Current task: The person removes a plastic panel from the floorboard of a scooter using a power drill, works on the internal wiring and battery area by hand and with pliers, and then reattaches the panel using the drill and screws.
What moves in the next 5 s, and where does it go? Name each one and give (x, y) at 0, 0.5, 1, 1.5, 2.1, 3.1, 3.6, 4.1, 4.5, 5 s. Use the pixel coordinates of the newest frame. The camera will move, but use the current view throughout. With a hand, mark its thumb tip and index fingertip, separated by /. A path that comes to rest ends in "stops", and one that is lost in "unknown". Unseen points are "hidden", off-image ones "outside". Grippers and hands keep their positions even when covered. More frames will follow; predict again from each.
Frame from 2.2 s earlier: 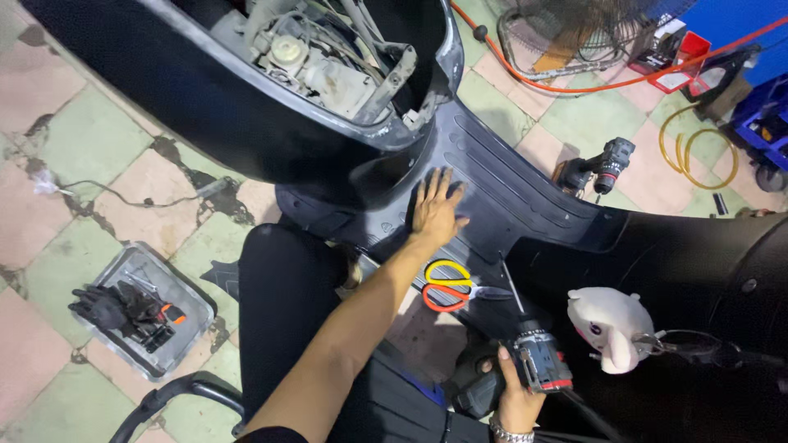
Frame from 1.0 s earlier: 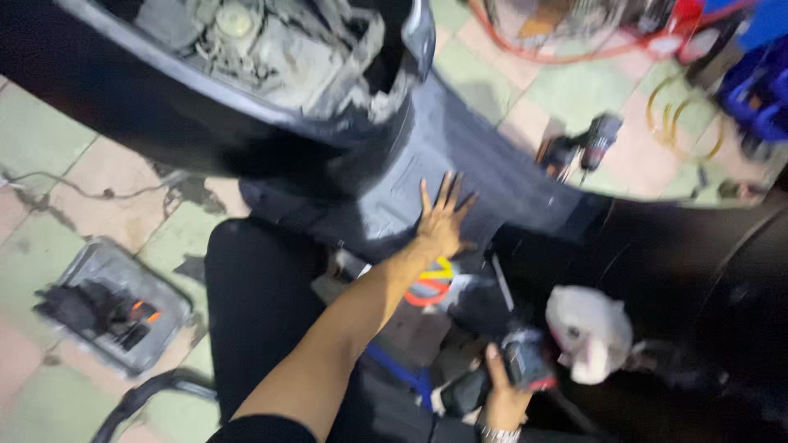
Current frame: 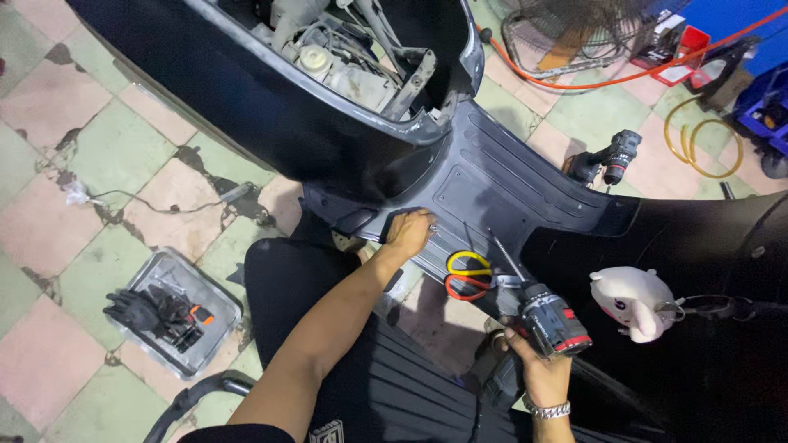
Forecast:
gray and red cordless drill with long bit: (545, 324) (527, 294) (523, 277) (509, 248) (489, 189) (514, 167) (535, 266) stops
small metal screw: (433, 226) (448, 205) (458, 199) (446, 197) hidden (444, 192) (444, 192) hidden hidden hidden
small metal screw: hidden hidden hidden hidden hidden hidden (442, 219) (463, 195) (458, 201) (457, 194)
left hand: (434, 233)/(436, 223) (443, 202)/(444, 202) (450, 196)/(453, 201) (453, 208)/(454, 209) (426, 222)/(426, 214) (433, 224)/(440, 216) (435, 231)/(440, 224) (456, 191)/(462, 191) (456, 195)/(463, 196) (450, 187)/(459, 189)
right hand: (509, 334)/(517, 322) (491, 308)/(497, 293) (489, 290)/(494, 275) (489, 270)/(492, 253) (490, 218)/(496, 208) (510, 210)/(518, 199) (502, 287)/(504, 274) (502, 291)/(505, 271) (499, 289)/(501, 272) (497, 288)/(499, 275)

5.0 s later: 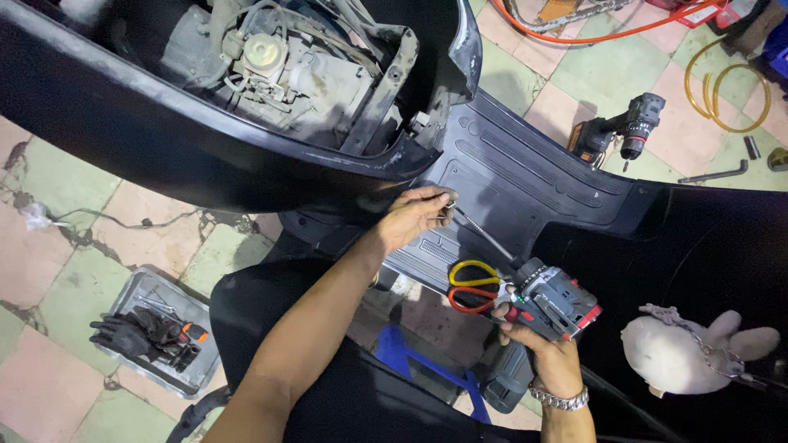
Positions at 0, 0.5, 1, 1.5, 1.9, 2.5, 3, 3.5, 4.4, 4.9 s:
gray and red cordless drill with long bit: (550, 303) (552, 302) (545, 303) (549, 303) (543, 277) (527, 189) (500, 158) (498, 152) (552, 289) (591, 389)
small metal screw: (452, 204) (454, 205) (451, 210) (453, 212) (452, 197) hidden hidden hidden hidden (452, 169)
left hand: (443, 198)/(453, 198) (445, 202)/(451, 198) (447, 206)/(453, 198) (445, 207)/(452, 199) (445, 202)/(452, 198) (457, 246)/(460, 211) (455, 247)/(460, 209) (433, 235)/(447, 205) (450, 255)/(444, 245) (466, 252)/(464, 249)
right hand: (507, 327)/(507, 309) (509, 328)/(512, 301) (503, 329)/(509, 300) (506, 331)/(511, 306) (504, 304)/(509, 284) (510, 231)/(508, 219) (498, 202)/(509, 187) (511, 199)/(522, 185) unknown

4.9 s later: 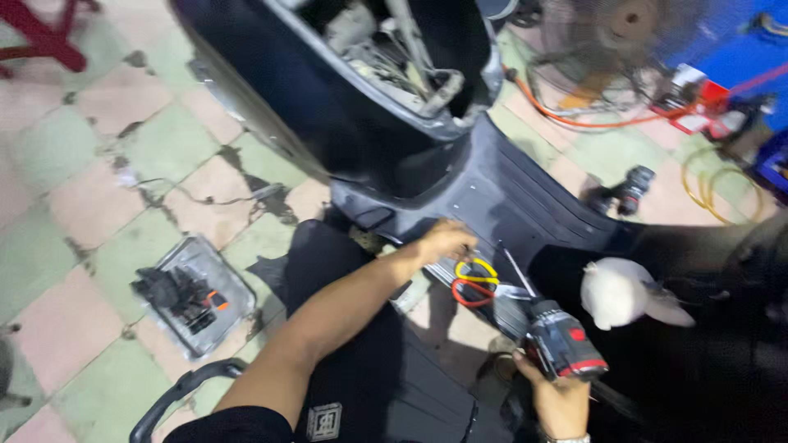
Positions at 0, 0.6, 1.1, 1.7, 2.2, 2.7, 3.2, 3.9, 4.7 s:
gray and red cordless drill with long bit: (563, 345) (560, 344) (540, 323) (536, 320) (535, 312) (577, 287) (572, 280) (588, 254) (545, 285)
small metal screw: hidden (501, 243) (504, 241) (503, 240) (503, 256) (525, 245) (520, 256) hidden hidden
left hand: (476, 244)/(474, 243) (495, 232)/(498, 233) (504, 229)/(503, 235) (504, 229)/(505, 237) (502, 247)/(502, 254) (499, 278)/(494, 279) (494, 275)/(492, 276) (488, 246)/(485, 248) (498, 205)/(500, 210)
right hand: (520, 361)/(538, 342) (517, 345)/(531, 334) (504, 327)/(516, 319) (501, 322)/(513, 313) (502, 320)/(511, 310) (542, 301)/(554, 312) (540, 302)/(573, 306) (560, 286)/(574, 270) (507, 293)/(513, 281)

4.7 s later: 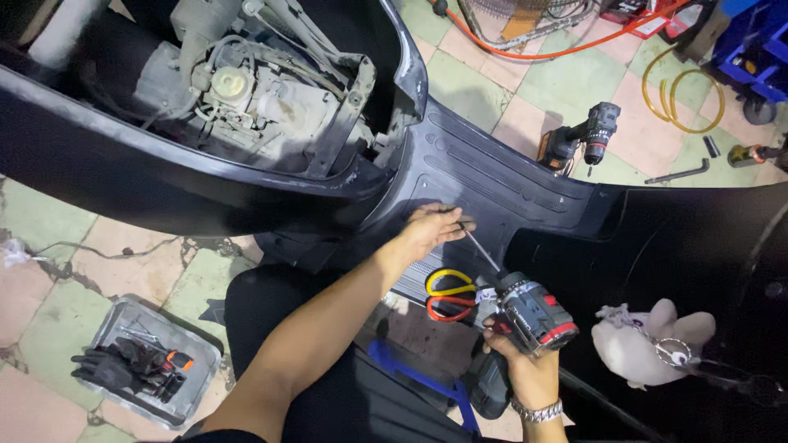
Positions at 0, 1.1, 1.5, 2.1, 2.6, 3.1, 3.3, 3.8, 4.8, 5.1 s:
gray and red cordless drill with long bit: (532, 319) (571, 258) (570, 234) (559, 220) (615, 230) (486, 347) (490, 342) (480, 324) (445, 211) (445, 211)
small metal screw: (463, 225) (506, 225) (505, 225) (504, 221) hidden hidden hidden hidden hidden hidden
left hand: (458, 208)/(462, 210) (450, 272)/(466, 250) (452, 273)/(465, 251) (448, 273)/(463, 249) (438, 285)/(446, 263) (442, 339)/(439, 321) (445, 361)/(441, 342) (431, 322)/(426, 312) (375, 282)/(372, 268) (311, 334)/(312, 321)
right hand: (491, 336)/(495, 319) (537, 289)/(552, 281) (547, 274)/(559, 267) (550, 262)/(551, 231) (573, 243)/(578, 235) (463, 332)/(456, 322) (457, 334)/(445, 323) (446, 325)/(440, 312) (431, 278)/(436, 266) (284, 241)/(294, 145)

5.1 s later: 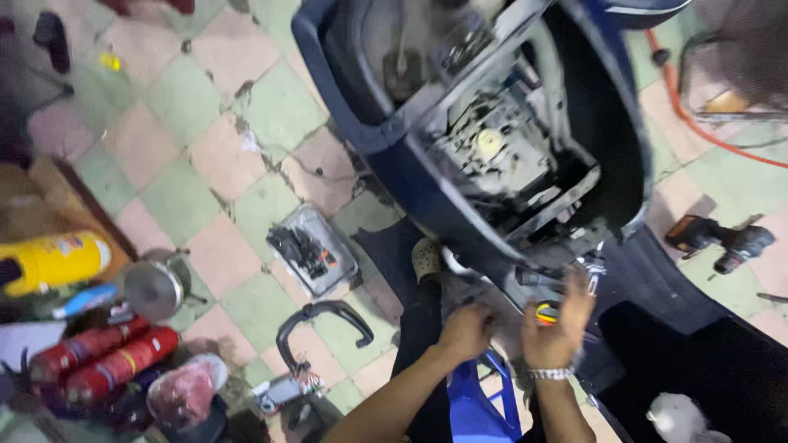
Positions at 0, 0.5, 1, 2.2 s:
left hand: (494, 328)/(493, 320) (468, 312)/(463, 297) (463, 313)/(460, 296) (270, 154)/(262, 147)
right hand: (532, 302)/(568, 271) (493, 305)/(544, 249) (471, 304)/(512, 245) (318, 182)/(320, 192)

